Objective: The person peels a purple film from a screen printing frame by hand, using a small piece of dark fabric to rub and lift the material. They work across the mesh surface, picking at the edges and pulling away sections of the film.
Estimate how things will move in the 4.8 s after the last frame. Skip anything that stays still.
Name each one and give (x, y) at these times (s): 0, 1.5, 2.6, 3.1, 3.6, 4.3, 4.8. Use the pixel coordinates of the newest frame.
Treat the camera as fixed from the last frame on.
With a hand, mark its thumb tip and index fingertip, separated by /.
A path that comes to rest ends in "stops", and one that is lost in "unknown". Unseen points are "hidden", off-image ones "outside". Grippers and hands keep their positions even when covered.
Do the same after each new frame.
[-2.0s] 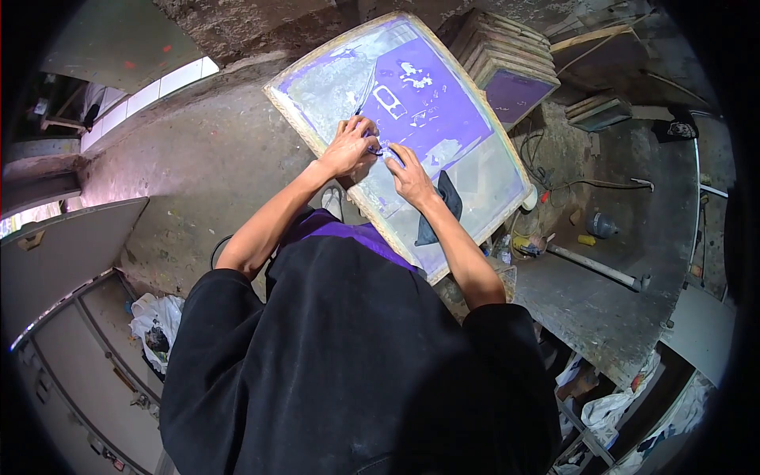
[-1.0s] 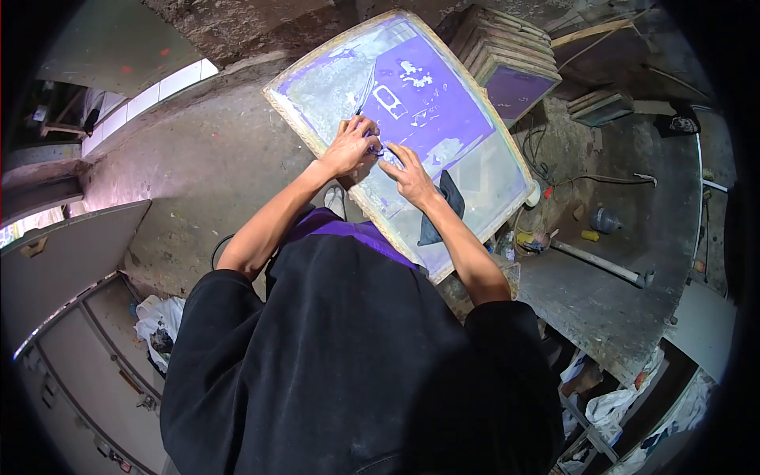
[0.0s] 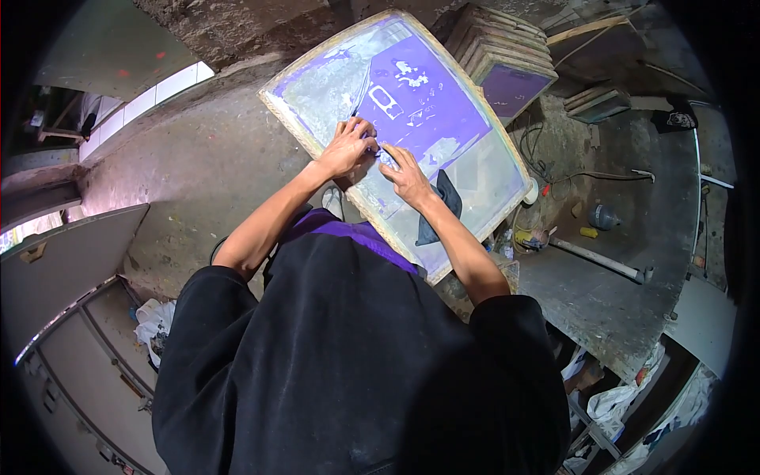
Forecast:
right hand: (397, 173)/(378, 164) (388, 160)/(392, 155) (388, 165)/(391, 154) (389, 163)/(392, 153) (388, 164)/(391, 154) (387, 159)/(390, 152) (387, 158)/(389, 150)

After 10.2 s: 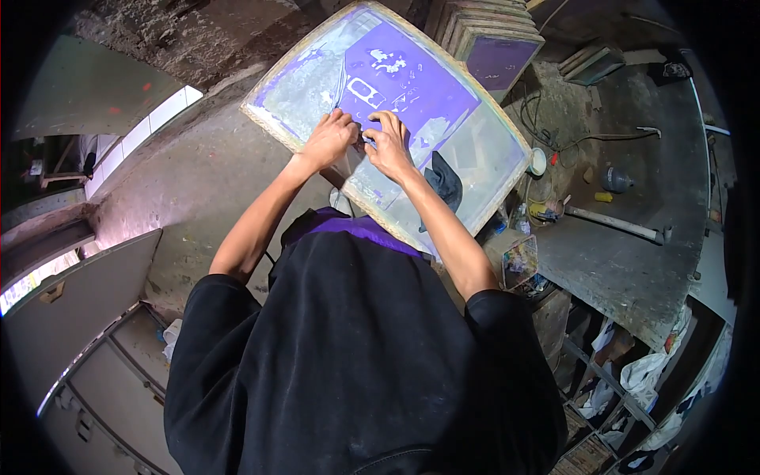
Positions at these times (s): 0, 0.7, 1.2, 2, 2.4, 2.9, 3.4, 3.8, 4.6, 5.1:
right hand: (368, 147)/(366, 137) (364, 148)/(365, 139) (361, 139)/(360, 132) (351, 145)/(352, 135) (353, 142)/(355, 133) (357, 146)/(361, 137) (357, 146)/(359, 138) (360, 144)/(365, 140) (366, 149)/(366, 141) (364, 151)/(359, 149)

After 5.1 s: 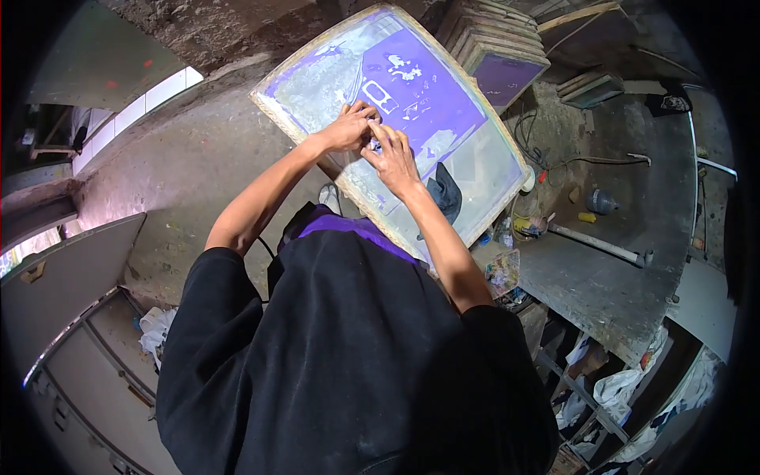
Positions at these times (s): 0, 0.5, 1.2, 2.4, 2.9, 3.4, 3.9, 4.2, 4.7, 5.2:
right hand: (373, 155)/(369, 153) (375, 151)/(368, 152) (378, 146)/(374, 142) (377, 148)/(378, 144) (378, 143)/(380, 142) (376, 144)/(380, 143) (371, 147)/(375, 142) (371, 144)/(374, 141) (373, 139)/(375, 137) (382, 139)/(384, 136)

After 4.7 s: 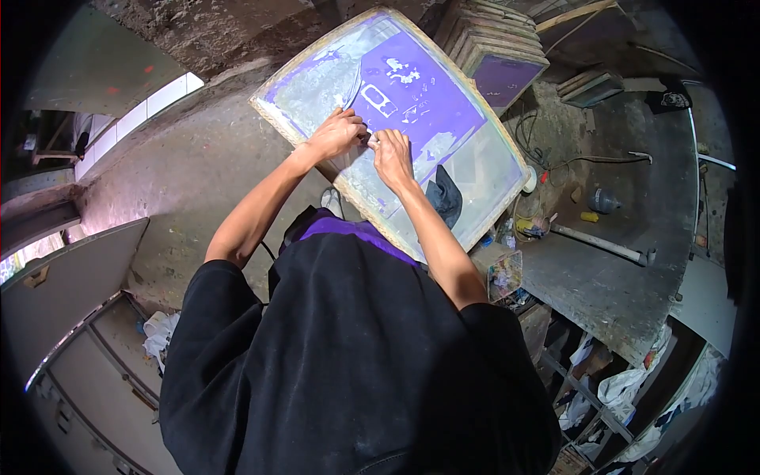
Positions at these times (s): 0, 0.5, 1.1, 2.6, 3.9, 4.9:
left hand: (355, 146)/(360, 136) (372, 151)/(372, 141) (373, 149)/(378, 139) (379, 152)/(386, 142) (383, 151)/(389, 149) (389, 155)/(390, 150)
right hand: (372, 143)/(374, 141) (382, 143)/(384, 140) (385, 154)/(386, 150) (392, 155)/(394, 152) (396, 163)/(400, 159) (403, 166)/(407, 162)

